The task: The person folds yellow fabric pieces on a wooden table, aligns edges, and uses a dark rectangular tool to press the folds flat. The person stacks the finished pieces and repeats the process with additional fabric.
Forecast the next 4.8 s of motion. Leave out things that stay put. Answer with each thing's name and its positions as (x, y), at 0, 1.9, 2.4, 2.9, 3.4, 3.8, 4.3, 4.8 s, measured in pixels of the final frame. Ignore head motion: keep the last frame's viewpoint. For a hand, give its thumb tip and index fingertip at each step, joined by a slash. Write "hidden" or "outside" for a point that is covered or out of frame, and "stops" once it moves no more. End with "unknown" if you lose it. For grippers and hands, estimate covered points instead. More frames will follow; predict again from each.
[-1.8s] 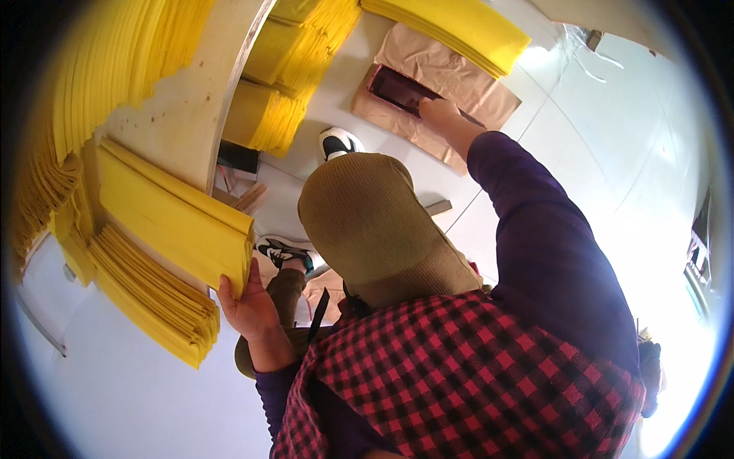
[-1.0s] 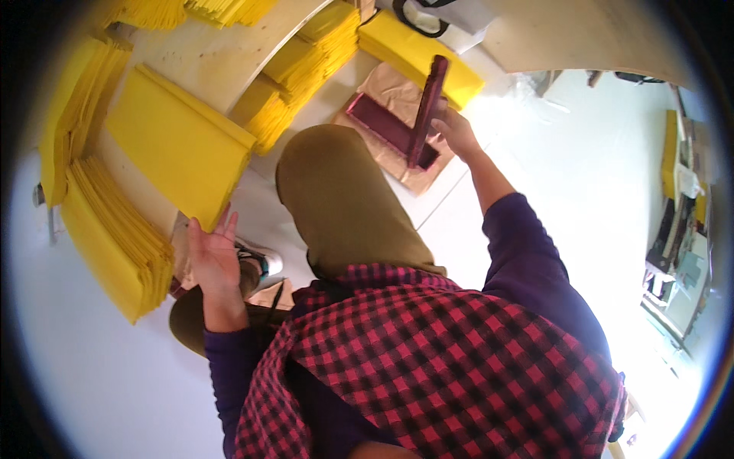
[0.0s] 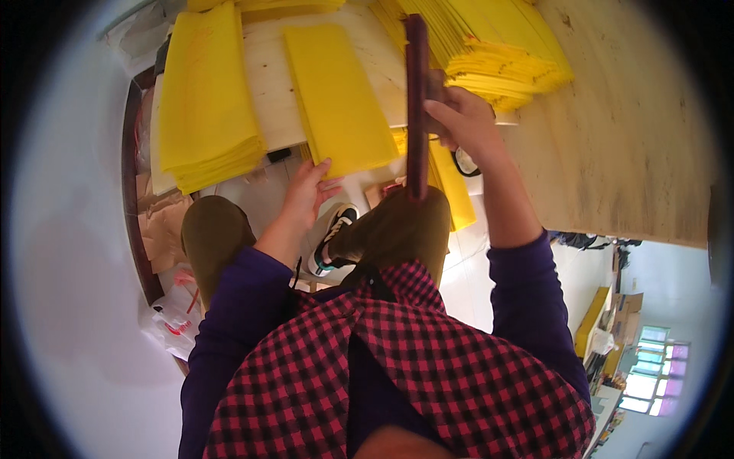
dark red wooden stamp block: (419, 107) (343, 95) (357, 84) (417, 132) (415, 171) stops
folded yellow fabric piece: (336, 101) (336, 101) (336, 101) (336, 101) (336, 101) (338, 102) (333, 96) (330, 80)
left hand: (326, 159)/(330, 157) (328, 164)/(334, 159) (328, 163)/(332, 160) (314, 168)/(298, 152) (309, 150)/(299, 145) (313, 143)/(302, 136) (317, 117)/(313, 115) (319, 91)/(316, 81)
right hand: (429, 104)/(435, 113) (341, 85)/(350, 93) (353, 72)/(366, 80) (427, 129)/(425, 136) (428, 170)/(419, 167) stops

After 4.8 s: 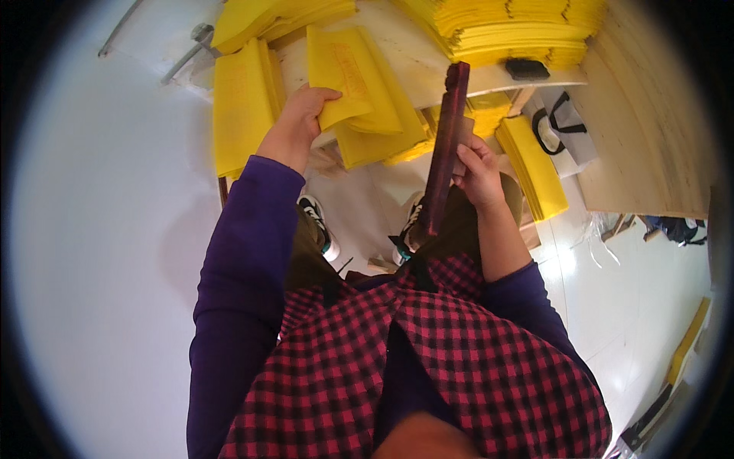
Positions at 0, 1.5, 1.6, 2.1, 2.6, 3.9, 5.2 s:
folded yellow fabric piece: (349, 78) (234, 101) (234, 101) (242, 110) stops
left hand: (338, 90)/(340, 82) (231, 125)/(234, 114) (232, 126)/(236, 116) (225, 132)/(210, 124) (297, 153)/(286, 122) (355, 131)/(353, 133) (343, 135)/(350, 139)

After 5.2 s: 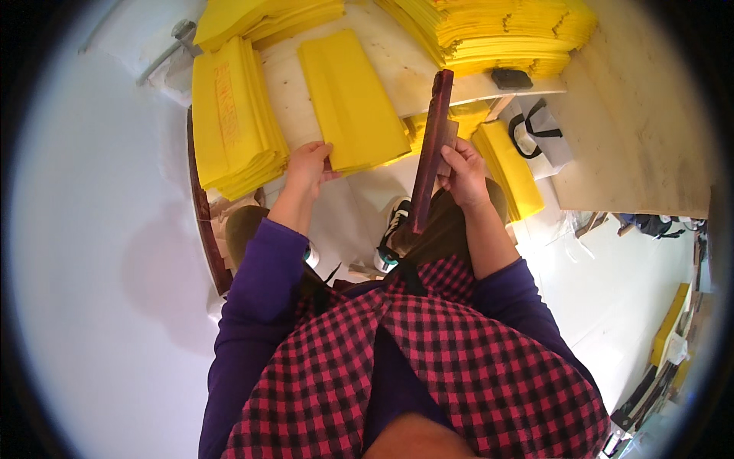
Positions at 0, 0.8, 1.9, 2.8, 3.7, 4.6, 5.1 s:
dark red wooden stamp block: (434, 150) (350, 85) (354, 94) (354, 93) (450, 77) (463, 213) (464, 219)
left hand: (330, 141)/(336, 146) (348, 148)/(348, 154) (354, 149)/(353, 156) (352, 150)/(350, 157) (347, 146)/(346, 152) (324, 149)/(327, 150) (332, 145)/(338, 138)
right hand: (443, 144)/(439, 147) (346, 73)/(364, 72) (348, 87)/(361, 80) (347, 82)/(362, 79) (457, 64)/(468, 60) (475, 218)/(476, 218) (470, 216)/(472, 219)

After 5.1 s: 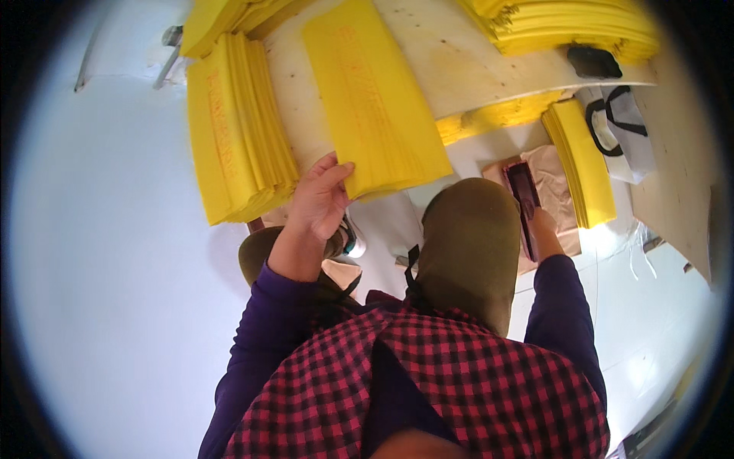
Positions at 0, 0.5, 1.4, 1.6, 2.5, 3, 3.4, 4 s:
folded yellow fabric piece: (373, 98) (365, 78) (389, 92) (406, 85) (441, 61) (412, 54) stops
thin stack of yellow fabric pieces: hidden (309, 116) (309, 116) (309, 116) (353, 126) (339, 141) (343, 144) (336, 131)
left hand: (346, 163)/(356, 148) (342, 135)/(349, 122) (388, 160)/(397, 140) (389, 160)/(397, 147) (370, 180)/(372, 168) (360, 193)/(366, 178) (346, 186)/(365, 176) (343, 170)/(361, 162)
right hand: (534, 212)/(536, 214) (552, 150)/(536, 155) (448, 135)/(440, 110) (471, 130)/(463, 100) (496, 110)/(489, 85) (474, 64)/(487, 56) (434, 169)/(437, 163) (415, 162)/(417, 155)

